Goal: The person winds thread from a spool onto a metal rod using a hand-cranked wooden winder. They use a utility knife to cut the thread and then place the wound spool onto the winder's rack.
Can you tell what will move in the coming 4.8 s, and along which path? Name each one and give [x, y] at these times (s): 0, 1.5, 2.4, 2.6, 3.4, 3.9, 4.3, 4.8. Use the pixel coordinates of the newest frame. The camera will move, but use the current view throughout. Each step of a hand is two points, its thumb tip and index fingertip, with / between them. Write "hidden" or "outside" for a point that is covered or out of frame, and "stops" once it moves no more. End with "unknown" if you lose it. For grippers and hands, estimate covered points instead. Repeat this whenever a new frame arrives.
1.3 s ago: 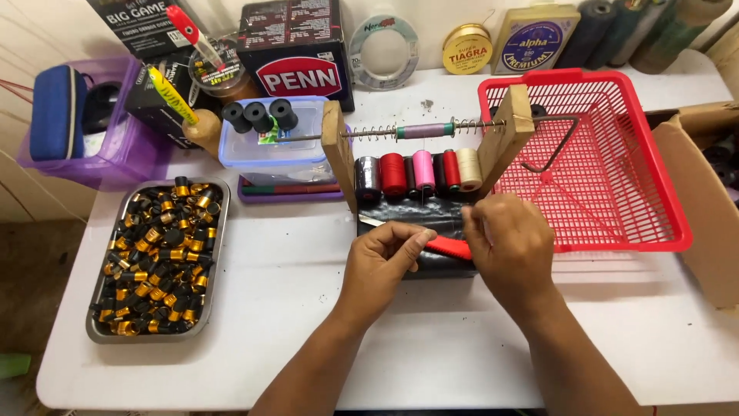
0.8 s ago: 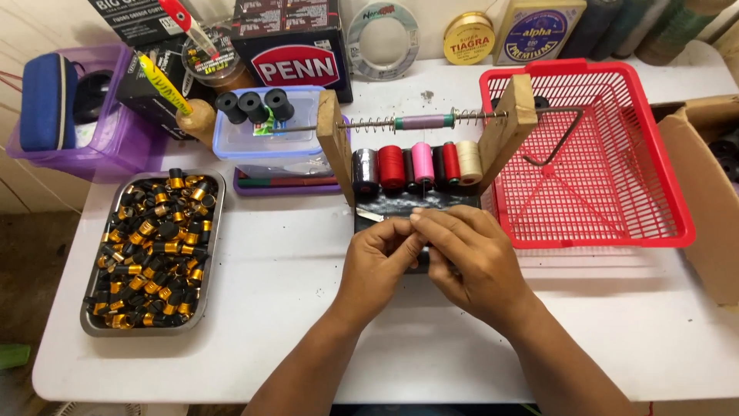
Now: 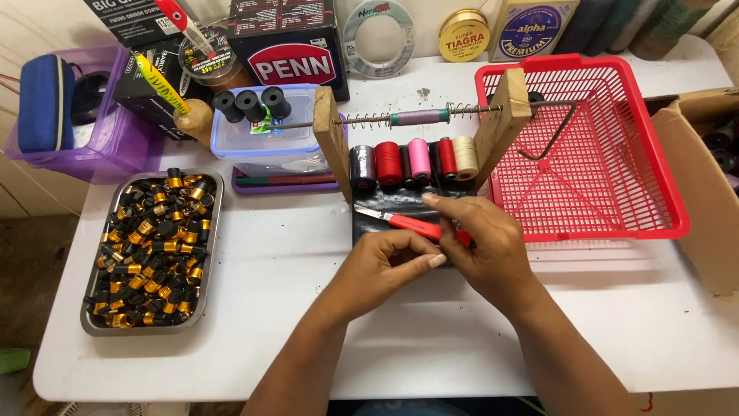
left hand: [436, 262]/[437, 262] [275, 187]/[293, 185] [295, 191]/[313, 191] [296, 192]/[315, 193] [305, 195]/[322, 196] [306, 195]/[325, 196] stops
right hand: [444, 219]/[429, 202] [427, 254]/[434, 258] [438, 213]/[442, 202] [425, 212]/[431, 193] [416, 193]/[430, 161] [433, 181]/[452, 153] [417, 189]/[428, 159] [414, 191]/[432, 163]

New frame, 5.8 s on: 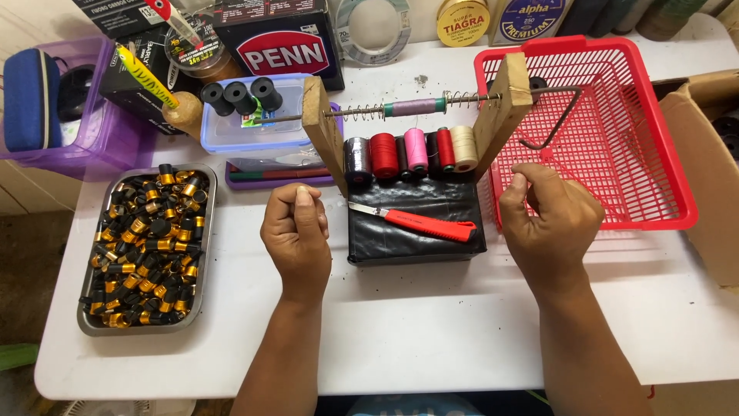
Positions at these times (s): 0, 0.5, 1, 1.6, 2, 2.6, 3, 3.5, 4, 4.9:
left hand: [302, 194]/[317, 202] [298, 196]/[316, 201] [253, 179]/[273, 178] [196, 46]/[213, 70] [421, 91]/[403, 97] [412, 118]/[399, 127] [413, 126]/[397, 129] [419, 118]/[415, 129] [422, 122]/[411, 127] [423, 109]/[418, 117]
right hand: [524, 177]/[516, 177] [513, 176]/[511, 186] [473, 189]/[477, 190] [483, 220]/[482, 215] [407, 223]/[423, 193] [406, 217]/[424, 185] [407, 215]/[425, 186] [406, 214]/[425, 186] [406, 213]/[425, 186] [409, 204]/[415, 182]

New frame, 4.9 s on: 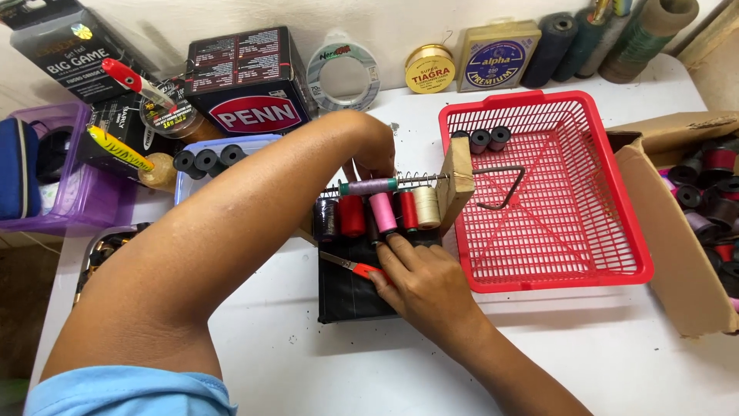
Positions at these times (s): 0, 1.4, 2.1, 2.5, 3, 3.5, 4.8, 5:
slim maroon thread spool: hidden [394, 172] [395, 169] [396, 169] [397, 161] [390, 85] [419, 269] [417, 268]
left hand: [388, 170]/[385, 175] [389, 158]/[381, 183] [394, 151]/[382, 180] [394, 151]/[384, 179] [401, 135]/[388, 167] [378, 44]/[363, 82] [333, 292]/[335, 278] [333, 290]/[335, 277]
right hand: [373, 269]/[378, 247] [360, 279]/[369, 248] [372, 266]/[385, 244] [373, 266]/[386, 244] [372, 267]/[387, 248] [403, 284]/[409, 266] [426, 283]/[433, 269] [424, 283]/[431, 271]

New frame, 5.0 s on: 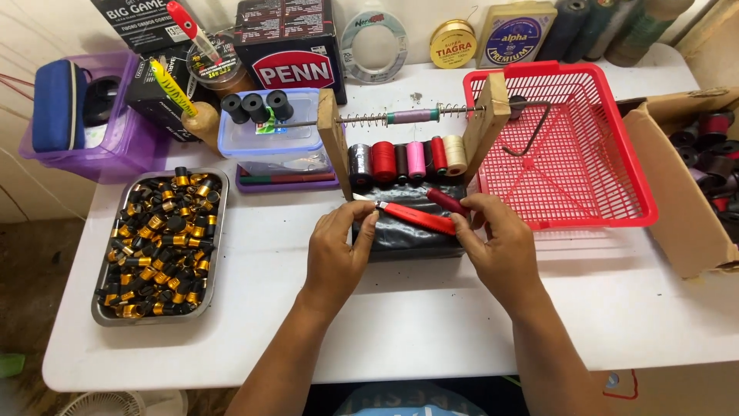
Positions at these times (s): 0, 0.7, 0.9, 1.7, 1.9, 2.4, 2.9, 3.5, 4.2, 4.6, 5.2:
slim maroon thread spool: [448, 202] [455, 184] [444, 171] [424, 147] stops
metal crank rod: [473, 109] [473, 109] [473, 109] [473, 109] [473, 109] [473, 109] [473, 109] [474, 110] [509, 115] [526, 112] [541, 111]
left hand: [373, 215]/[374, 206] [361, 207]/[363, 199] [358, 206]/[360, 198] [350, 220]/[353, 215] [350, 220]/[354, 213] [419, 173]/[407, 155] [377, 142]/[376, 101] [378, 144]/[368, 78] [339, 135]/[308, 114] [342, 136]/[328, 150] [344, 137]/[323, 103]
right hand: [454, 216]/[461, 205] [458, 199]/[464, 192] [452, 183]/[453, 174] [426, 172]/[436, 166] [443, 169]/[447, 166] [491, 90]/[495, 82] [430, 125]/[435, 100] [548, 88]/[539, 89] [583, 100]/[573, 113] [617, 93]/[610, 111] [651, 84]/[651, 115]

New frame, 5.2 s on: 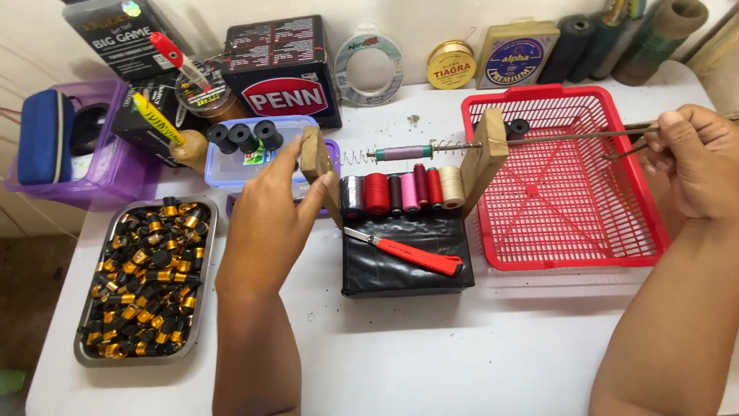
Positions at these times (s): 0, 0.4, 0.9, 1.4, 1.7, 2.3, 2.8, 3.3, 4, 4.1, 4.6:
red utility knife: [403, 251] [403, 251] [403, 251] [403, 251] [403, 251] [403, 251] [452, 232] [536, 221] [486, 327] [462, 329] [424, 328]
metal crank rod: [543, 139] [552, 140] [559, 138] [561, 140] [565, 139] [557, 155] stops
metal coil spring: [349, 157] hidden hidden hidden [345, 133] hidden hidden [409, 259] [387, 258] stops
small metal washer: [369, 154] [370, 154] [370, 154] [371, 154] [354, 126] [309, 278] [373, 264] [420, 254] stops
left hand: [329, 178]/[306, 141] [374, 188]/[375, 119] [382, 163]/[357, 159] [382, 163]/[359, 155] [372, 133]/[365, 130] [330, 281]/[320, 267] [378, 272]/[364, 260] [434, 270]/[409, 239] [396, 294]/[372, 233] [387, 290]/[363, 234] [349, 279]/[332, 235]
right hand: [662, 113]/[663, 145] [657, 115]/[655, 145] [660, 115]/[658, 144] [663, 115]/[658, 147] [664, 111]/[653, 140] [554, 196]/[553, 173] [449, 252]/[450, 234] [533, 240]/[537, 223] [496, 343]/[491, 320] [471, 342]/[471, 320] [438, 334]/[431, 325]

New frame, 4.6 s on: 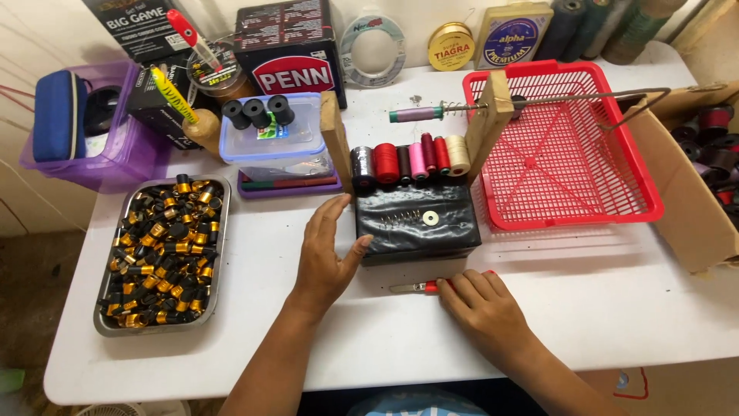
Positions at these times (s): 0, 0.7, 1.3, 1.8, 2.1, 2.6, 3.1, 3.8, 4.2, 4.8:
left hand: [366, 237]/[348, 199] [416, 145]/[401, 131] [420, 134]/[419, 137] [417, 142]/[418, 145] [411, 147]/[412, 148] [401, 149]/[400, 154] stops
right hand: [450, 292]/[442, 283] [487, 104]/[487, 78] [444, 130]/[433, 104] [431, 129]/[429, 97] [442, 127]/[442, 100] [435, 133]/[433, 102] [428, 131]/[430, 92] [424, 132]/[429, 102] [421, 131]/[426, 86] [421, 131]/[427, 93]

